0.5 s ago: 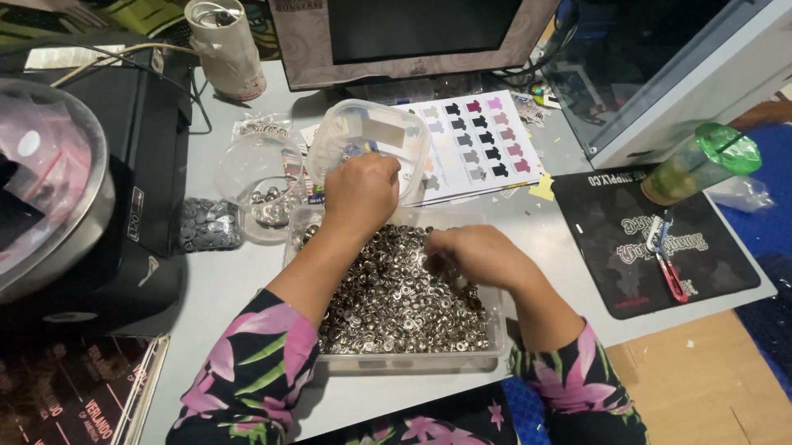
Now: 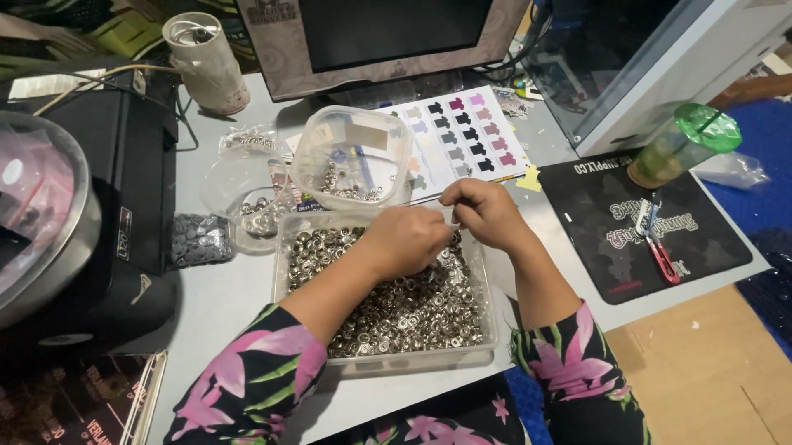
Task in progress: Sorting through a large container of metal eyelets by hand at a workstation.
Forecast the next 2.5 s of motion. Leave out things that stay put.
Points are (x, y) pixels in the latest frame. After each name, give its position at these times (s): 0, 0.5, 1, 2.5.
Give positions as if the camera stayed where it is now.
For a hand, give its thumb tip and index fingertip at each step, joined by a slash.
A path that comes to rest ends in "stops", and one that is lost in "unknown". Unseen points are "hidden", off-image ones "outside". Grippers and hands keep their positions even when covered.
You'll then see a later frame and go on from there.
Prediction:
left hand: (441, 236)/(434, 240) (412, 234)/(410, 239) (388, 254)/(385, 260) (403, 240)/(402, 244)
right hand: (461, 204)/(445, 205) (456, 210)/(441, 211) (452, 214)/(438, 215) (448, 217)/(437, 219)

